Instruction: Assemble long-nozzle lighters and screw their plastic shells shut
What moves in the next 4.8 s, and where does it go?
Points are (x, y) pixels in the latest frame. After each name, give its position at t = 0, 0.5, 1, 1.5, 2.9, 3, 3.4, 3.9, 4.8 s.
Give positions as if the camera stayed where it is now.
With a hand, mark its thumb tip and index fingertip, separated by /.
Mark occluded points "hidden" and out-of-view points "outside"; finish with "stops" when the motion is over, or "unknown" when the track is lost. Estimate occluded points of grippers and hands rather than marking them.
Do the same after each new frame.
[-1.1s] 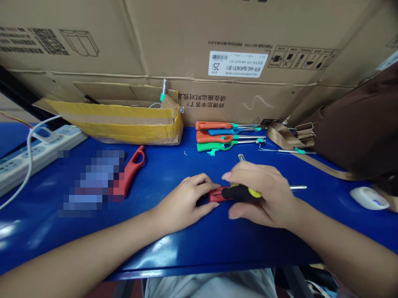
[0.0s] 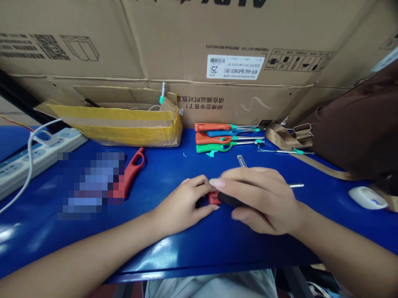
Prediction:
assembled red long-nozzle lighter: (216, 199) (219, 198) (225, 196) (224, 141) (221, 123) stops
black and yellow screwdriver: hidden hidden hidden (300, 131) (258, 167) (258, 168) (250, 151) stops
red lighter shell half (cover): (132, 171) (132, 171) (132, 171) (132, 171) (135, 164) (144, 172) (228, 188) (219, 183) (228, 173)
red lighter shell half (base): (133, 175) (133, 175) (133, 175) (133, 175) (136, 167) (145, 175) (231, 194) (220, 188) (225, 182)
left hand: (218, 207)/(219, 196) (217, 204)/(219, 195) (217, 203)/(219, 196) (199, 146)/(202, 136) (134, 185)/(137, 174) (136, 192)/(142, 178) (214, 196)/(218, 183) (214, 197)/(215, 179) (210, 187)/(212, 176)
right hand: (229, 213)/(211, 188) (227, 200)/(213, 176) (223, 193)/(227, 171) (281, 130)/(292, 132) (244, 169)/(236, 163) (247, 168)/(236, 164) (233, 189)/(229, 174) (232, 183)/(228, 187) (245, 170)/(234, 171)

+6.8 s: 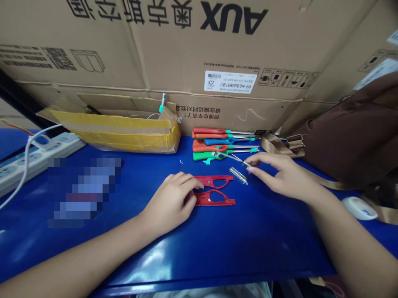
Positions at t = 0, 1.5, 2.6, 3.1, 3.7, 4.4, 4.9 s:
metal nozzle with wires and teal collar: (244, 162) (234, 186) (234, 192) (234, 194) (230, 195) (224, 195) (229, 196)
left hand: (192, 192)/(203, 191) (203, 192)/(205, 190) (204, 195)/(202, 196) (202, 195)/(204, 194) (205, 197)/(205, 193) (204, 197)/(206, 193) (207, 199)/(207, 193)
right hand: (250, 167)/(246, 166) (235, 192)/(233, 194) (239, 196)/(235, 201) (238, 197)/(233, 200) (230, 196)/(235, 199) (228, 195)/(225, 199) (227, 192)/(221, 193)

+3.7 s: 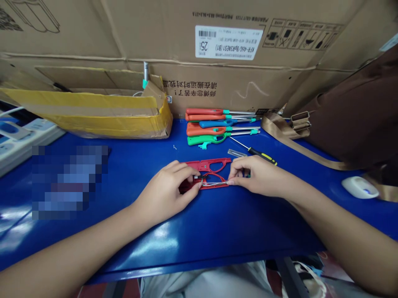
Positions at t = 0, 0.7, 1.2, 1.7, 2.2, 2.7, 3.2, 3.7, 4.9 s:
red lighter shell half (base): (207, 183) (205, 182) (201, 184) (201, 184) (196, 186) (198, 185) stops
metal nozzle with wires and teal collar: (226, 182) (220, 183) (226, 183) (268, 178) stops
small teal plastic trigger: (203, 146) (203, 146) (203, 146) (202, 146) (207, 173) (207, 184) (209, 178) (207, 179) (207, 181)
left hand: (200, 183)/(201, 180) (199, 183)/(201, 179) (202, 185)/(202, 179) (208, 197)/(203, 175) (201, 181)/(205, 169) (202, 182)/(204, 178) (195, 178)/(201, 177) (199, 184)/(203, 179) (197, 181)/(203, 177)
right hand: (227, 181)/(232, 184) (225, 181)/(222, 184) (223, 177)/(217, 178) (213, 147)/(204, 146) (208, 169)/(206, 169) (216, 185)/(213, 188) (218, 182)/(217, 186) (217, 182)/(216, 186) (218, 187)/(218, 191)

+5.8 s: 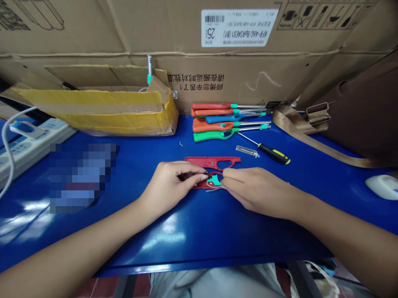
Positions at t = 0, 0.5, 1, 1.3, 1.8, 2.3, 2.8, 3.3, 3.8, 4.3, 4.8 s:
left hand: (206, 176)/(207, 175) (206, 176)/(207, 176) (206, 181)/(212, 180) (205, 179)/(212, 179) (205, 185)/(213, 183) (207, 192)/(212, 188) (209, 193)/(209, 188) (202, 195)/(204, 187) (204, 196)/(203, 192) (207, 196)/(209, 188) (207, 192)/(213, 188)
right hand: (228, 186)/(230, 193) (228, 188)/(229, 192) (225, 187)/(228, 191) (227, 188)/(228, 193) (225, 186)/(225, 192) (227, 187)/(228, 193) (230, 187)/(230, 195) (228, 189)/(227, 196) (231, 187)/(228, 196) (223, 183)/(225, 189) (224, 185)/(223, 188)

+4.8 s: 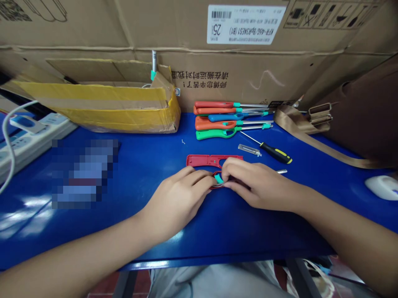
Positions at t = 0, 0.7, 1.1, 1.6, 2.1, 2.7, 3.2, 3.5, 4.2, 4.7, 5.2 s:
small clear gas tank: (249, 150) (249, 150) (249, 151) (220, 169) (209, 161) (209, 174) (211, 176) (211, 177) (215, 182) (212, 176) (214, 183)
left hand: (210, 190)/(215, 186) (211, 188)/(219, 182) (209, 183)/(221, 176) (216, 178)/(216, 160) (204, 162)/(210, 157) (204, 160)/(209, 172) (211, 165)/(210, 182) (212, 166)/(205, 187) (212, 173)/(210, 192) (209, 169)/(209, 186) (212, 175)/(214, 190)
right hand: (227, 183)/(226, 186) (229, 182)/(232, 182) (249, 152)/(245, 151) (230, 175)/(218, 171) (221, 191)/(219, 188) (222, 180)/(224, 184) (223, 180)/(221, 185) (223, 180)/(221, 185) (226, 181)/(225, 189) (225, 178)/(221, 182) (226, 183)/(223, 191)

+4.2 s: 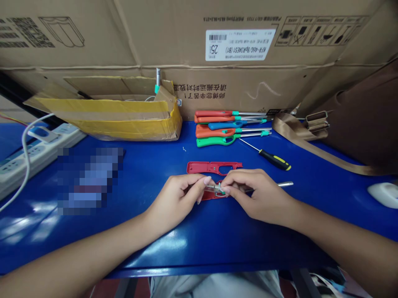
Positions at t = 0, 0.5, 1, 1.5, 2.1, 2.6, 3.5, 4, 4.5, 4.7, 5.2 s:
small clear gas tank: (214, 189) (211, 183) (213, 190) (202, 185) (205, 189) (204, 190) (212, 192) hidden hidden hidden (214, 191)
left hand: (211, 180)/(209, 199) (208, 176)/(208, 192) (211, 182)/(213, 197) (209, 187)/(211, 187) (208, 191)/(211, 188) (208, 190)/(216, 186) (211, 195)/(221, 194) (211, 195)/(222, 194) (211, 196)/(224, 193) (210, 196)/(223, 194) (210, 194)/(221, 194)
right hand: (225, 187)/(224, 196) (224, 184)/(220, 189) (225, 190)/(222, 197) (222, 198)/(215, 187) (229, 194)/(222, 184) (228, 189)/(219, 183) (232, 190)/(229, 191) (230, 192)/(229, 192) (233, 189)/(233, 193) stops

